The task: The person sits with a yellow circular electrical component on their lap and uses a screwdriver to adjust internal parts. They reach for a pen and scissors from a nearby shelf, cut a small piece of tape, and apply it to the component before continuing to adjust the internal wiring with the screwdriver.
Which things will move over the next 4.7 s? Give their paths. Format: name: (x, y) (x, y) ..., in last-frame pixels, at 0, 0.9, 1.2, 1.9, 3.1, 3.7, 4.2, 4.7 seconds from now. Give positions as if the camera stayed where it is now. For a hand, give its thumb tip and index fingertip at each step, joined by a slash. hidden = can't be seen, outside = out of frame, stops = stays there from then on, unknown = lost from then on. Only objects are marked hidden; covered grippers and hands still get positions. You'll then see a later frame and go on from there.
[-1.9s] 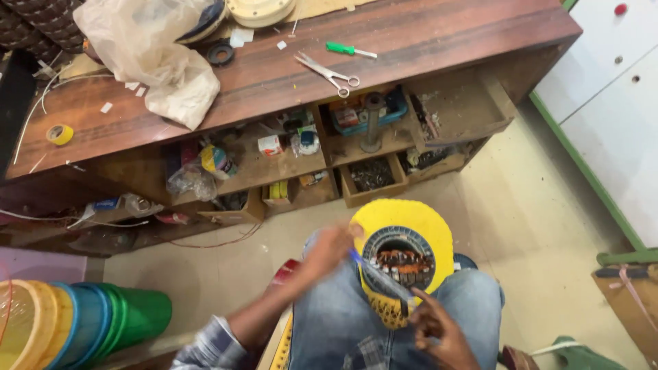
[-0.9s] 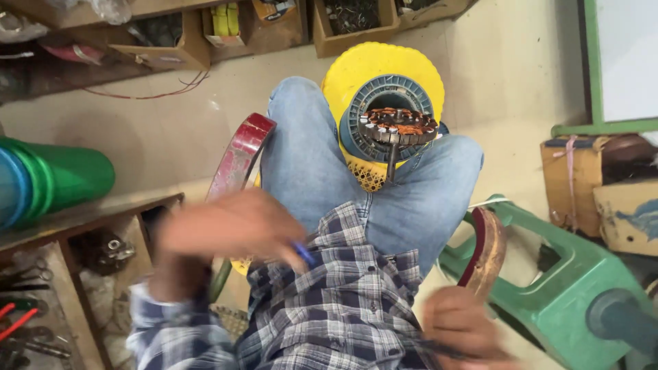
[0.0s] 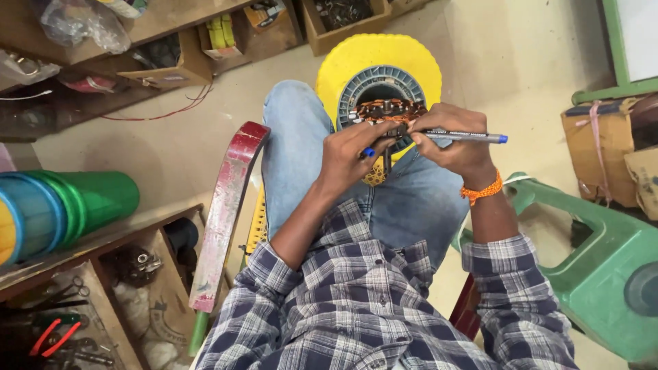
grey marker pen with blue end: (460, 136) (451, 136) (466, 134) (433, 157) (419, 151) outside outside hidden
blue marker cap: (368, 152) (365, 151) (362, 145) (371, 151) hidden outside outside outside
left hand: (389, 142)/(393, 119) (389, 142)/(393, 120) (382, 144)/(386, 114) (376, 153)/(390, 125) (377, 159)/(392, 134) outside unknown
right hand: (410, 134)/(414, 129) (407, 134)/(409, 126) (414, 137)/(420, 127) (401, 160)/(405, 146) (385, 169)/(390, 156) (466, 104)/(461, 108) (462, 14)/(459, 26) outside

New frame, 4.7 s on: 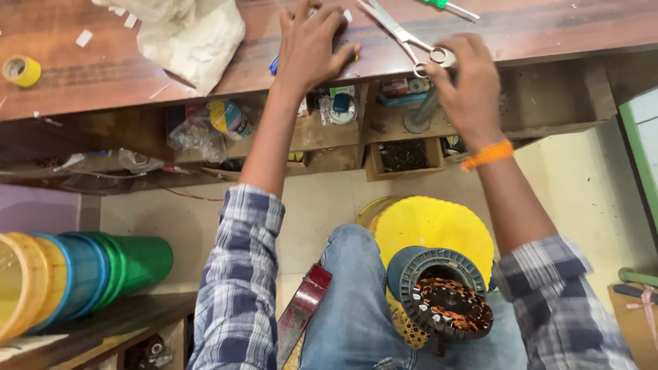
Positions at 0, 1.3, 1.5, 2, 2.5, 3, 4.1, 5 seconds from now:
steel scissors: (403, 37) outside outside outside outside outside outside outside
small white insulation paper piece: hidden outside (436, 368) (426, 356) (423, 356) (416, 348) (423, 359) (427, 364)
right hand: (428, 67)/(442, 48) outside outside outside outside outside outside outside

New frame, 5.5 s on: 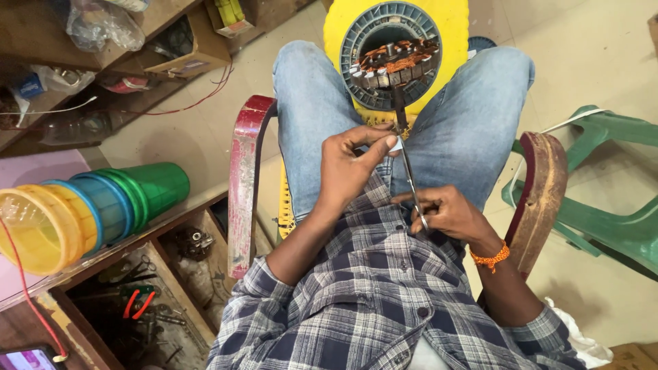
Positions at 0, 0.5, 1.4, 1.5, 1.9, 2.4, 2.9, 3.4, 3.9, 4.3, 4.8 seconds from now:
steel scissors: (410, 177) (570, 86) outside stops
small white insulation paper piece: (396, 145) (385, 134) (339, 129) (338, 122) (395, 113) (400, 131) (378, 162) (373, 153) (390, 128) (384, 125) (398, 110)
left hand: (392, 139)/(394, 137) (378, 139)/(383, 125) (334, 129)/(334, 128) (333, 122)/(334, 120) (383, 117)/(381, 117) (393, 132)/(393, 128) (370, 168)/(373, 157) (365, 161)/(367, 150) (383, 137)/(380, 129) (380, 134)/(378, 128) (393, 112)/(396, 105)
right hand: (411, 226)/(398, 202) (506, 138)/(512, 120) outside (310, 22)/(291, 10) (406, 118)/(404, 108) (406, 133)/(405, 126) (391, 164)/(384, 159) (384, 157)/(382, 145) (395, 128)/(394, 118) (390, 125)/(388, 117) (403, 115)/(403, 106)

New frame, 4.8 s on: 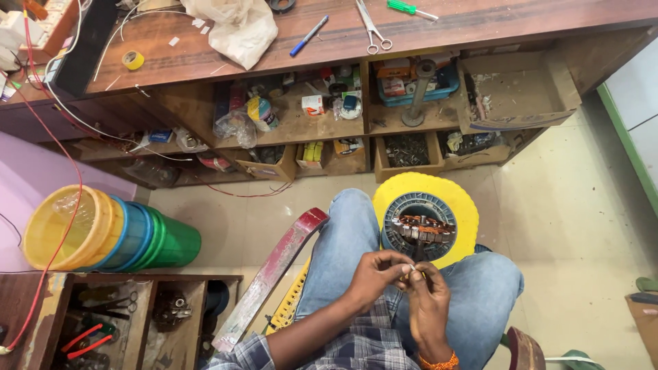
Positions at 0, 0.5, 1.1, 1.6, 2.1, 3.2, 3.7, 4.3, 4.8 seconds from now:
small white insulation paper piece: (412, 267) (424, 273) (415, 283) (409, 284) (405, 277) (386, 295) (454, 272) (426, 244) (429, 244)
left hand: (408, 266)/(413, 262) (421, 277)/(423, 269) (409, 282)/(409, 282) (405, 282)/(405, 283) (403, 277)/(400, 279) (388, 298)/(387, 285) (421, 242)/(435, 200) (426, 236)/(435, 184) (427, 240)/(442, 195)
right hand: (415, 273)/(417, 267) (432, 275)/(439, 260) (416, 289)/(419, 283) (415, 290)/(416, 282) (410, 281)/(409, 275) (392, 297)/(389, 299) (457, 270)/(461, 271) (432, 250)/(433, 246) (434, 248)/(439, 246)

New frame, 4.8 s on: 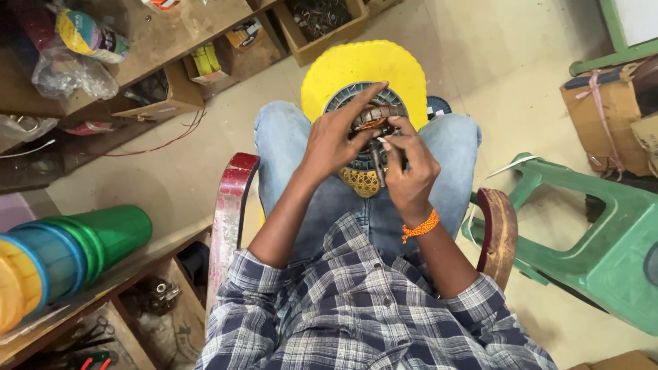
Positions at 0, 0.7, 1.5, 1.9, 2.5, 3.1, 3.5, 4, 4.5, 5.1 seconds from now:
small white insulation paper piece: (381, 140) (389, 154) (383, 144) (379, 142) (375, 140) (385, 118) (390, 130) (398, 121) stops
left hand: (378, 135)/(379, 77) (379, 135)/(387, 105) (353, 138)/(366, 123) (354, 132)/(363, 123) (353, 132)/(364, 119) (368, 134)/(365, 120) (378, 140)/(370, 112) (384, 135)/(384, 83) (378, 132)/(385, 104) (385, 127)/(392, 98)
right hand: (388, 142)/(392, 139) (391, 152)/(399, 149) (386, 142)/(392, 137) (383, 139)/(388, 136) (381, 136)/(389, 132) (392, 118)/(399, 115) (398, 128)/(399, 129) (403, 122)/(408, 118) (401, 124)/(404, 119) (405, 123)/(402, 119)

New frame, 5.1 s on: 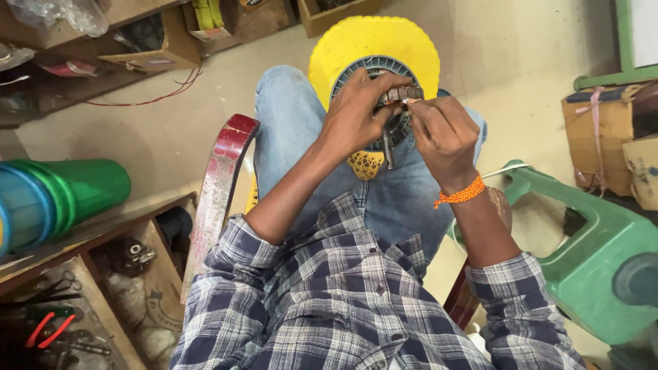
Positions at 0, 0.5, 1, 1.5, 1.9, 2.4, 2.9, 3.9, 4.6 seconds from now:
small white insulation paper piece: (405, 102) (422, 97) (417, 97) (413, 98) (409, 96) (382, 134) (384, 130) stops
copper-wound fan stator with shaft: (389, 99) (401, 95) (400, 87) (394, 95) (391, 92) (376, 118) stops
left hand: (394, 109)/(407, 79) (405, 103)/(415, 79) (403, 96)/(407, 82) (403, 109)/(408, 82) (399, 106)/(408, 82) (375, 144)/(389, 98) (381, 135)/(375, 102) (382, 135)/(373, 107) (386, 136)/(374, 113)
right hand: (416, 108)/(414, 102) (427, 104)/(424, 100) (425, 96)/(419, 86) (422, 106)/(420, 99) (418, 104)/(412, 95) (389, 135)/(404, 104) (386, 132)/(399, 102) (385, 131)/(400, 103) (384, 133)/(396, 110)

